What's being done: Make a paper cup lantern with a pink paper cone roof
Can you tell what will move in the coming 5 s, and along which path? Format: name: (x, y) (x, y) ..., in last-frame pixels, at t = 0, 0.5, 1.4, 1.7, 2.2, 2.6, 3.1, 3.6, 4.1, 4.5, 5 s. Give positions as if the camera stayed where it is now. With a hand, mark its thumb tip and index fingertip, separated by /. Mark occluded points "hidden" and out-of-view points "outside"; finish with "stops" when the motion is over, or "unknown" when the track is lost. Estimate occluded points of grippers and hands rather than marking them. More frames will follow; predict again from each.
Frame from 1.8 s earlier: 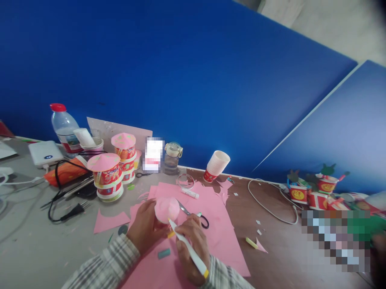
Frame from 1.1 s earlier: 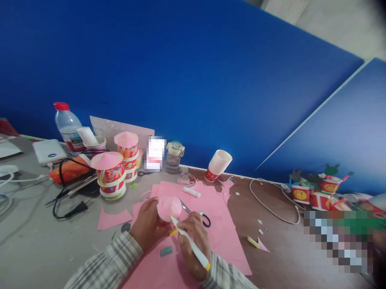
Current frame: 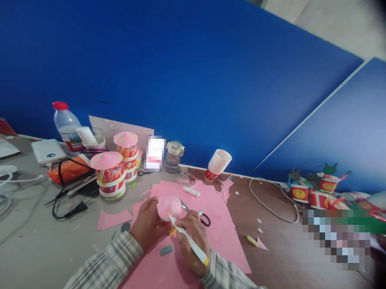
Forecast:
white marker with yellow end: (190, 241) (195, 242) (191, 238) (191, 238) (196, 239) (197, 233) stops
right hand: (180, 231)/(176, 229) (185, 232)/(181, 231) (181, 229)/(177, 227) (181, 229)/(177, 226) (187, 230)/(182, 228) (186, 225)/(183, 220) stops

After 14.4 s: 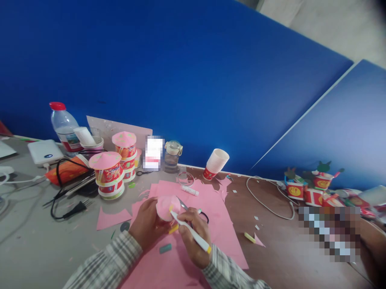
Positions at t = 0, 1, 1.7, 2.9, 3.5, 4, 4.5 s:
white marker with yellow end: (192, 231) (192, 229) (191, 229) (198, 223) (192, 225) (193, 220) (190, 216)
right hand: (181, 224)/(178, 221) (182, 223)/(178, 220) (181, 221)/(178, 217) (189, 219)/(190, 206) (184, 223)/(181, 210) (185, 221)/(184, 205) (182, 216)/(184, 201)

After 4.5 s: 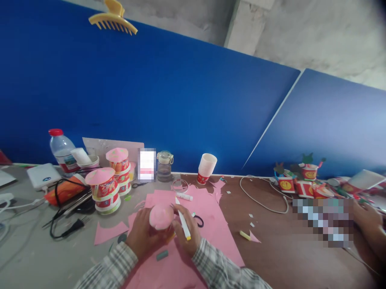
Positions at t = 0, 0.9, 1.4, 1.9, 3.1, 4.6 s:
white marker with yellow end: (183, 220) (191, 221) (190, 227) (190, 241) (189, 236) (187, 235)
right hand: (176, 221)/(176, 206) (183, 218)/(184, 206) (182, 222)/(179, 215) (184, 249)/(173, 231) (179, 232)/(173, 226) (177, 232)/(171, 229)

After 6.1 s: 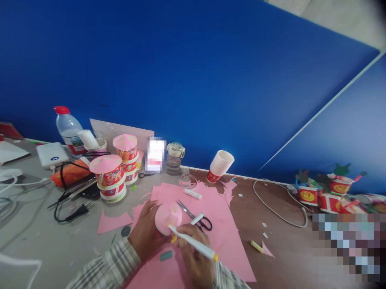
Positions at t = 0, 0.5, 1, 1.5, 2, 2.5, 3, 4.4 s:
white marker with yellow end: (194, 243) (196, 242) (193, 241) (191, 240) (192, 241) (197, 236) (203, 231) (195, 235)

